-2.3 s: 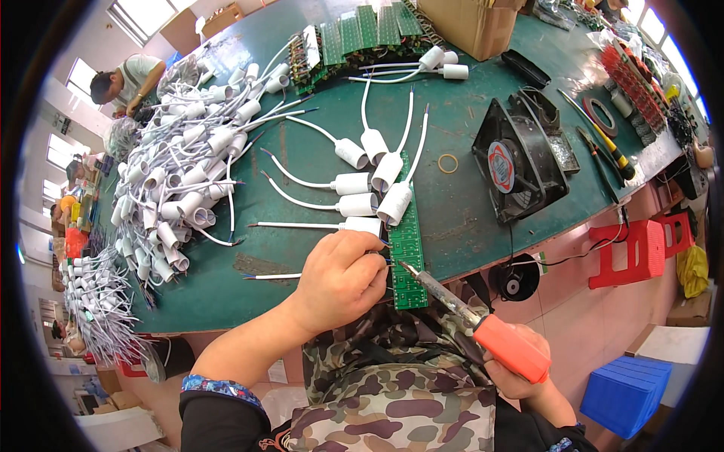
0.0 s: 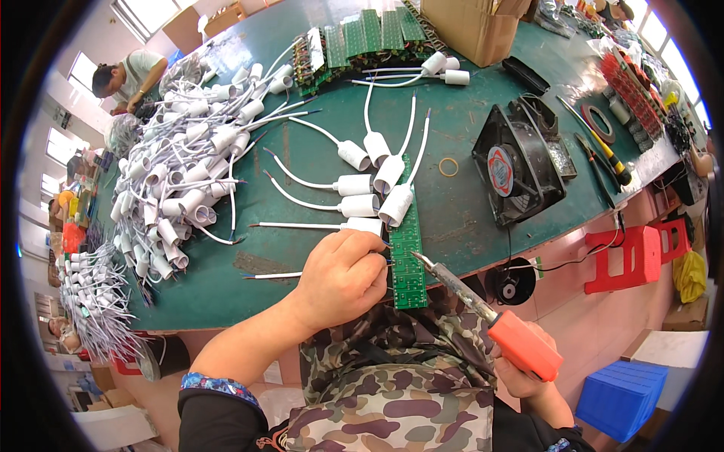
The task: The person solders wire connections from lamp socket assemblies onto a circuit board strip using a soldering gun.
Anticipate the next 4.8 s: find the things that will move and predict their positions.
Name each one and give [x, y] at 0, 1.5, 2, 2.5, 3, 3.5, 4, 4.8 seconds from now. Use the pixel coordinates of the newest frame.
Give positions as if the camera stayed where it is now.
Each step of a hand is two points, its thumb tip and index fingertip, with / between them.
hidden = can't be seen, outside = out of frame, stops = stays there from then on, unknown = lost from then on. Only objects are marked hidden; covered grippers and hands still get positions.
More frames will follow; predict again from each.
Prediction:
orange soldering gun: [509, 333] [572, 292] [567, 296] [565, 306] [557, 316] [515, 333] [501, 336] [487, 334]
white lamp socket with wire: [362, 272] [398, 224] stops
white lamp socket with wire: hidden hidden [236, 143] [151, 187] [358, 270] stops
left hand: [376, 269]/[376, 266] [401, 250]/[407, 214] [234, 142]/[231, 135] [154, 191]/[153, 165] [355, 283]/[367, 254] [367, 274]/[366, 251] [366, 266]/[363, 260] [372, 276]/[377, 267]
right hand: [497, 354]/[499, 349] [547, 329]/[555, 296] [545, 332]/[555, 304] [538, 344]/[547, 317] [527, 356]/[538, 325] [491, 363]/[490, 357] [485, 365]/[486, 350] [472, 366]/[479, 343]

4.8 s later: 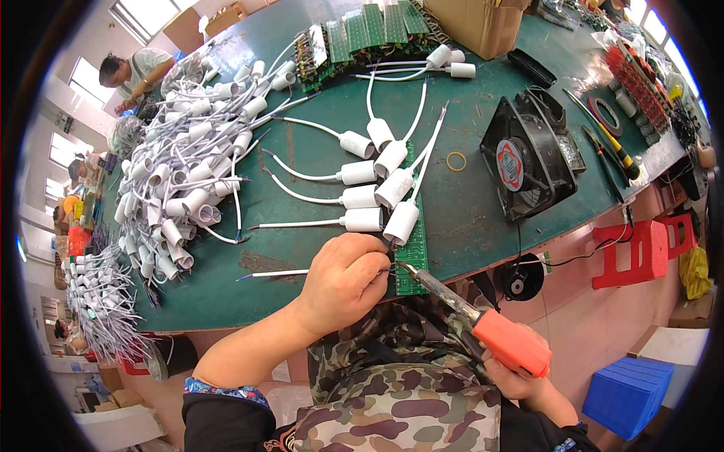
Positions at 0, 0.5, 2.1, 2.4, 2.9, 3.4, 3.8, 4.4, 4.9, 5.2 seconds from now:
orange soldering gun: [496, 332] [494, 333] [510, 334] [515, 334] [510, 332] [506, 332] [505, 333] [495, 336] stops
right hand: [481, 364]/[487, 341] [483, 363]/[497, 328] [489, 366]/[495, 341] [495, 366]/[497, 349] [492, 367]/[494, 350] [490, 367]/[492, 350] [488, 366]/[494, 344] [484, 362]/[496, 330] stops

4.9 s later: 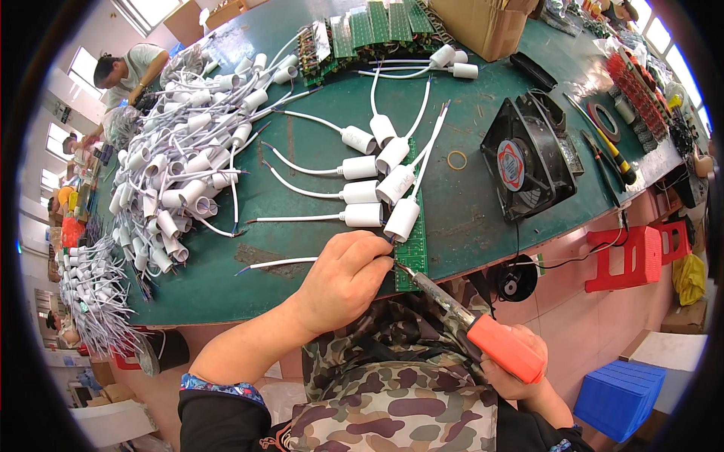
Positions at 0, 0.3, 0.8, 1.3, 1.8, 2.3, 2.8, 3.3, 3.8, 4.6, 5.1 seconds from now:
orange soldering gun: [490, 336] [490, 336] [511, 337] [521, 333] [537, 318] [542, 311] [540, 310] [532, 311] [524, 317] [512, 324] [496, 328]
green circuit board strip with sockets: [412, 233] [412, 233] [412, 233] [412, 233] [415, 230] [412, 214] stops
white lamp socket with wire: [364, 260] [365, 260] [365, 259] [369, 256] [368, 236] [369, 221] stops
white lamp socket with wire: [241, 134] [241, 134] [241, 134] [241, 134] [241, 134] [241, 134] [243, 132] [313, 181] [362, 257] [362, 256] [368, 255]
left hand: [379, 277]/[387, 260] [379, 277]/[387, 261] [378, 277]/[387, 260] [376, 273]/[388, 259] [371, 249]/[388, 232] [302, 183]/[300, 157] [251, 139]/[245, 130] [290, 203]/[321, 165] [362, 268]/[381, 244] [374, 270]/[380, 258] [376, 270]/[384, 258]
right hand: [480, 358]/[496, 329] [480, 358]/[496, 330] [497, 356]/[500, 352] [498, 358]/[504, 340] [515, 355]/[517, 341] [526, 341]/[528, 314] [525, 343]/[528, 316] [512, 352]/[515, 316] [504, 356]/[505, 347] [490, 362]/[493, 351] [480, 360]/[492, 331]

